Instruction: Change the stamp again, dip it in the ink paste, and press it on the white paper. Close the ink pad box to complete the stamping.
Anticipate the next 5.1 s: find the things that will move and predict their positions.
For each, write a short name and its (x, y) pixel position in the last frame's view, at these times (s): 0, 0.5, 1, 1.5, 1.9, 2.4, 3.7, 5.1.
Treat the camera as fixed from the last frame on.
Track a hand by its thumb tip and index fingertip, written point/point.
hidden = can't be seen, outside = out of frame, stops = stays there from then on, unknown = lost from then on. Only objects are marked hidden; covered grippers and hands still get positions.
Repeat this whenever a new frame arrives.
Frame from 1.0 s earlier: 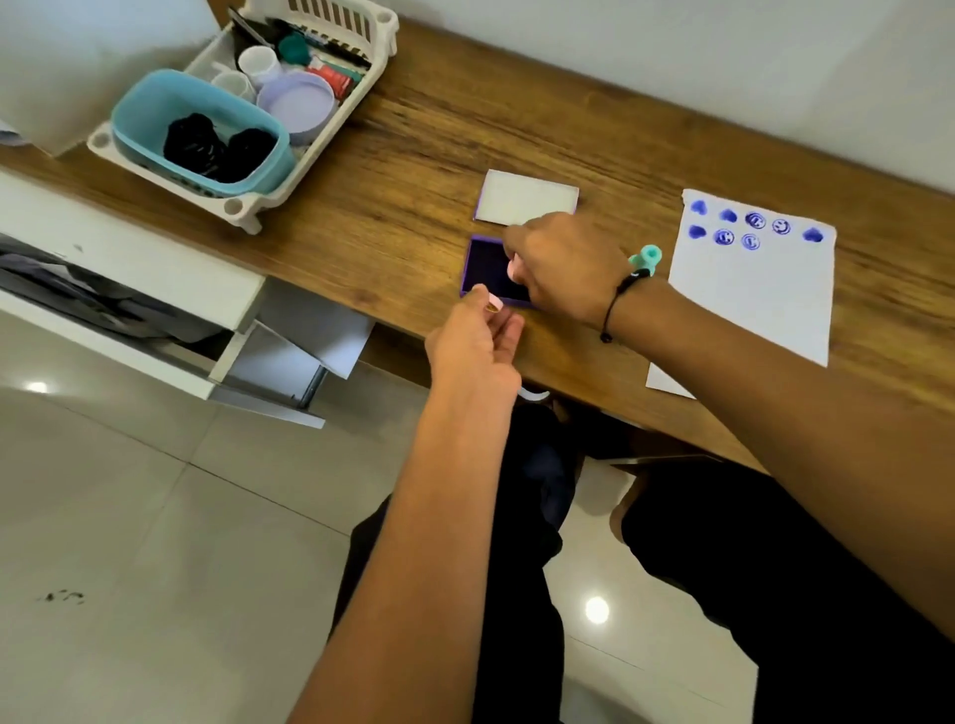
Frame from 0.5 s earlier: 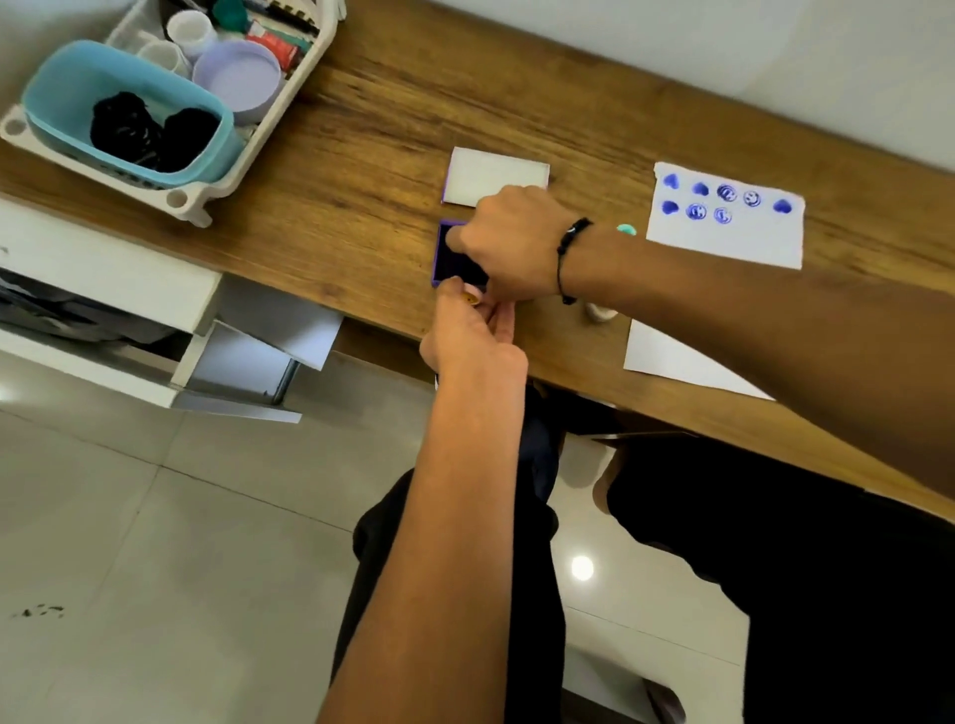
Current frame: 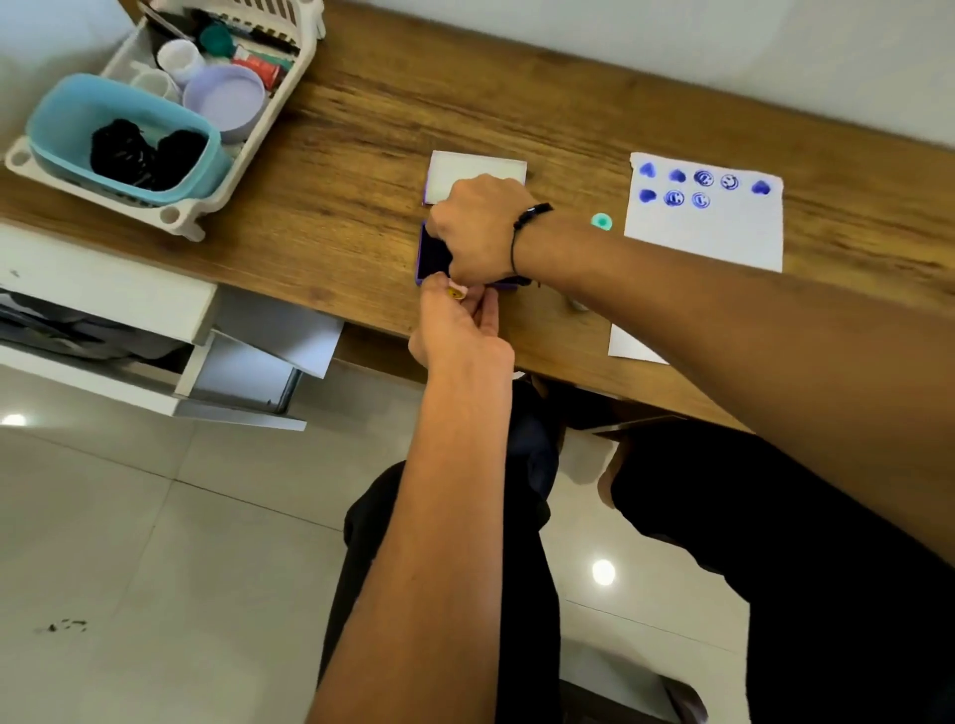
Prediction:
pink stamp: (659, 185) (792, 137) (750, 192) (745, 197) (748, 194) (835, 125) (699, 146) hidden
small pink stamp cap: (457, 290) (693, 218) (724, 229) (726, 232) (722, 230) (727, 223) (655, 164) hidden
white ink pad lid: (476, 173) (476, 173) (476, 173) (476, 173) (476, 173) (476, 173) (476, 173) (454, 152)
left hand: (452, 268)/(461, 278) (706, 214)/(703, 218) (740, 230)/(730, 226) (740, 232)/(730, 231) (737, 231)/(721, 230) (738, 226)/(738, 220) (639, 168)/(667, 179) (404, 183)/(411, 214)
right hand: (450, 256)/(451, 234) (776, 135)/(769, 146) (743, 184)/(735, 181) (744, 188)/(734, 187) (751, 187)/(733, 187) (818, 122)/(802, 126) (671, 142)/(674, 143) (467, 137)/(467, 122)

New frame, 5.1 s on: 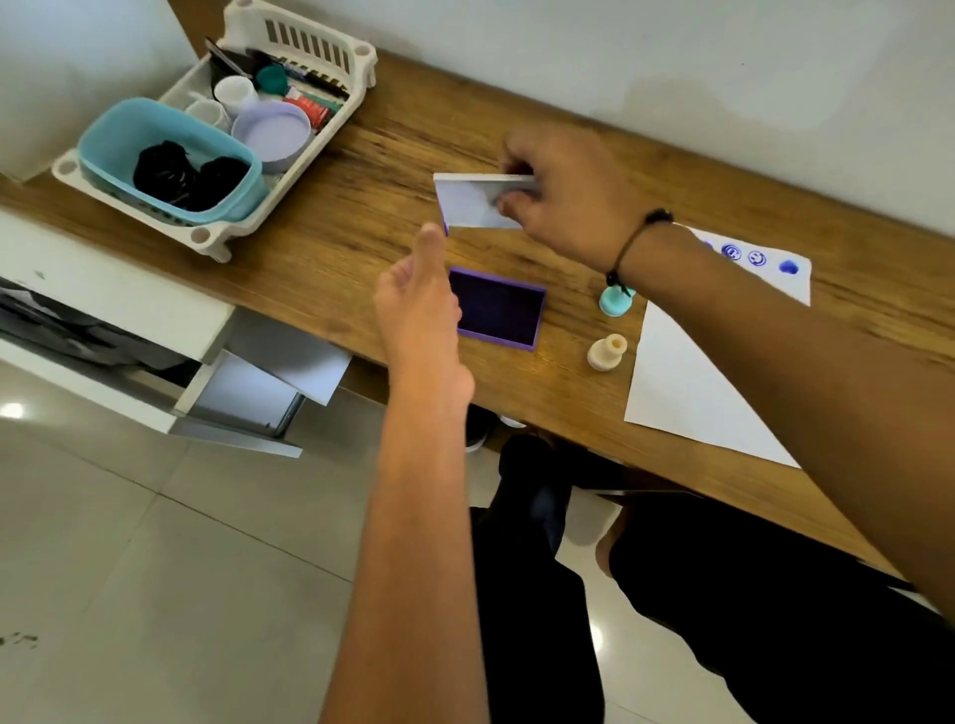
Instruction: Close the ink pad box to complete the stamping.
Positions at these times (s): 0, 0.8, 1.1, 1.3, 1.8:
white ink pad lid: (488, 202) (478, 296) (474, 303) stops
left hand: (437, 226)/(439, 256) (390, 224)/(408, 274) (403, 227)/(417, 282) (413, 230)/(427, 281) (421, 236)/(433, 281)
right hand: (503, 189)/(504, 174) (461, 316)/(484, 272) (463, 337)/(471, 267) (462, 337)/(472, 269) (464, 338)/(469, 277)

